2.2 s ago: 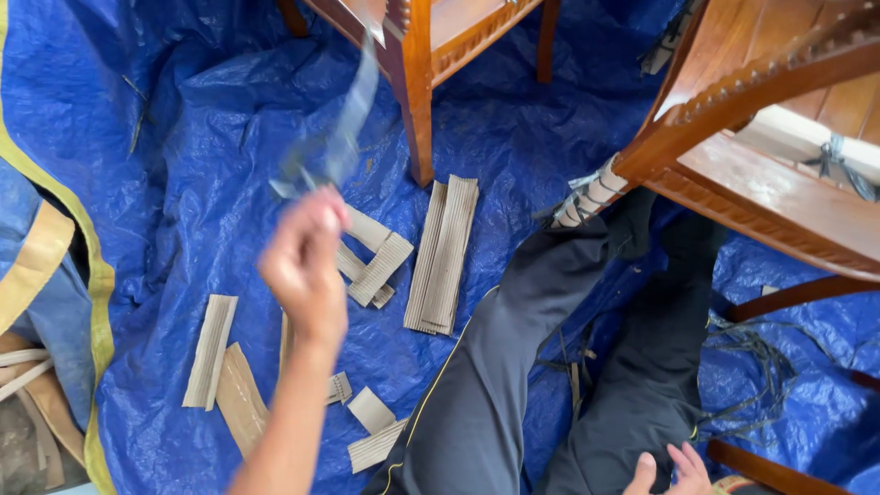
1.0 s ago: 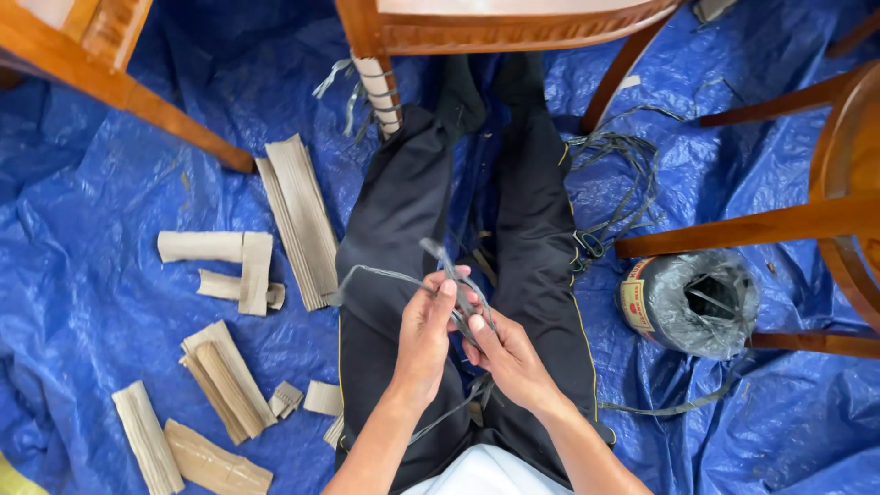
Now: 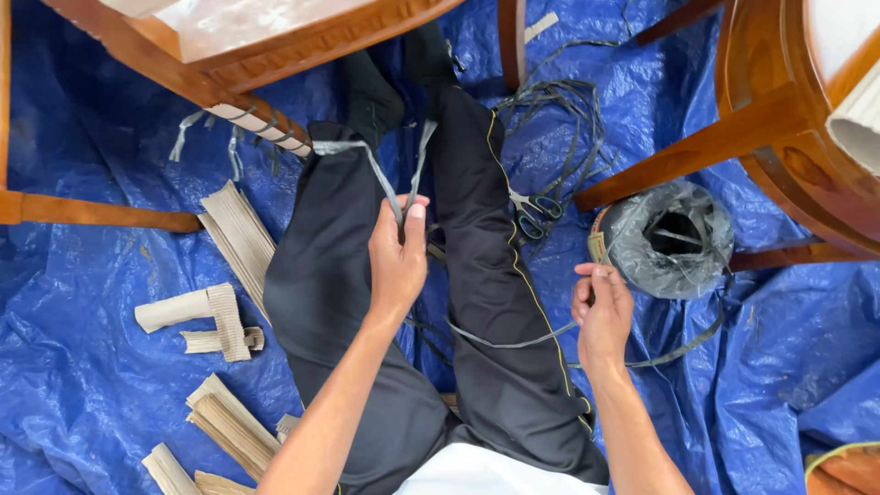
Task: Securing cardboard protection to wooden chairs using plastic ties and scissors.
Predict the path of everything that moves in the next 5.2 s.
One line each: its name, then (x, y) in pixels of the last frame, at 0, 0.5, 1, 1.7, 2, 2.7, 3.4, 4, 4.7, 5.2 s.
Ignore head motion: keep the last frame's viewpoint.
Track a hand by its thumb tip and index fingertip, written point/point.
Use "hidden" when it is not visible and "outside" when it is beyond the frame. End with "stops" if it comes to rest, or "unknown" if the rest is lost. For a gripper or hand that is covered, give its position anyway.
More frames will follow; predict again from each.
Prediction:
grey plastic tie strip: (567, 327) (555, 228) outside outside outside outside outside outside outside outside
bunch of grey plastic ties: (401, 213) (421, 284) stops
left hand: (417, 205)/(423, 203) (444, 113)/(437, 55) outside outside outside outside outside outside outside outside
right hand: (599, 268)/(581, 272) (561, 182)/(559, 187) outside outside outside outside outside outside outside outside

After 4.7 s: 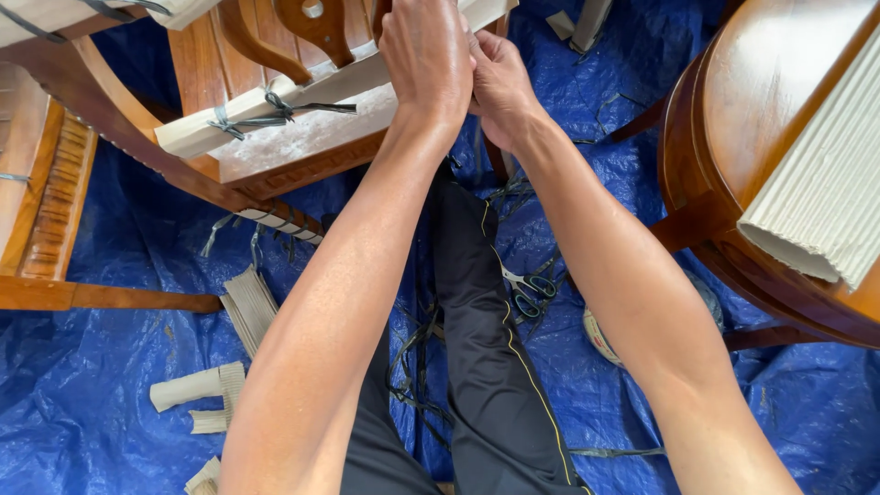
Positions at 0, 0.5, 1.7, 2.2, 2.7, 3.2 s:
grey plastic tie strip: (467, 49) (461, 41) (489, 41) (477, 56) (473, 71) (466, 51)
left hand: outside/(450, 24) (436, 25)/(434, 4) (465, 33)/(452, 12) (442, 35)/(439, 34) (436, 47)/(438, 24) (443, 31)/(439, 19)
right hand: (460, 19)/(451, 49) (459, 14)/(447, 43) outside (443, 45)/(453, 6) (425, 52)/(425, 39) (491, 73)/(484, 77)

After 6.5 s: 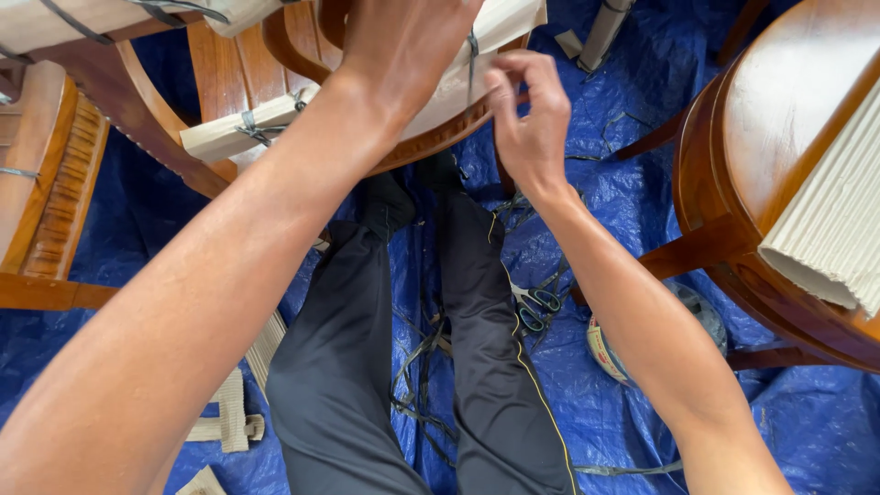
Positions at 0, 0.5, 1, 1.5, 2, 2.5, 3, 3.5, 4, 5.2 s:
grey plastic tie strip: (473, 55) (468, 38) (467, 29) outside (474, 21) (512, 10) (498, 22) (527, 38) hidden hidden
bunch of grey plastic ties: (415, 368) (415, 368) (415, 368) (415, 368) (415, 368) (415, 368) (415, 368) (415, 368) (415, 368) (401, 338)
right hand: (495, 68)/(498, 66) (449, 9)/outside outside (468, 11)/outside (467, 6)/(466, 18) (471, 23)/(469, 8) (480, 24)/(475, 12) (485, 20)/(489, 15) (517, 127)/(526, 110) (400, 349)/(400, 339)

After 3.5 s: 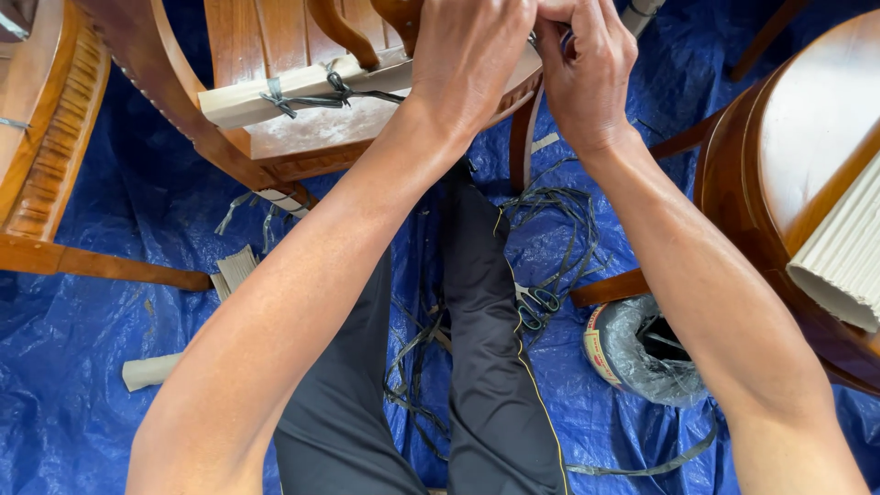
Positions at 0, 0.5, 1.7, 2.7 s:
bunch of grey plastic ties: (410, 360) (410, 360) (397, 334) (403, 348)
right hand: (537, 12)/(544, 8) (555, 128)/(567, 111) (399, 344)/(400, 334) (417, 356)/(414, 333)

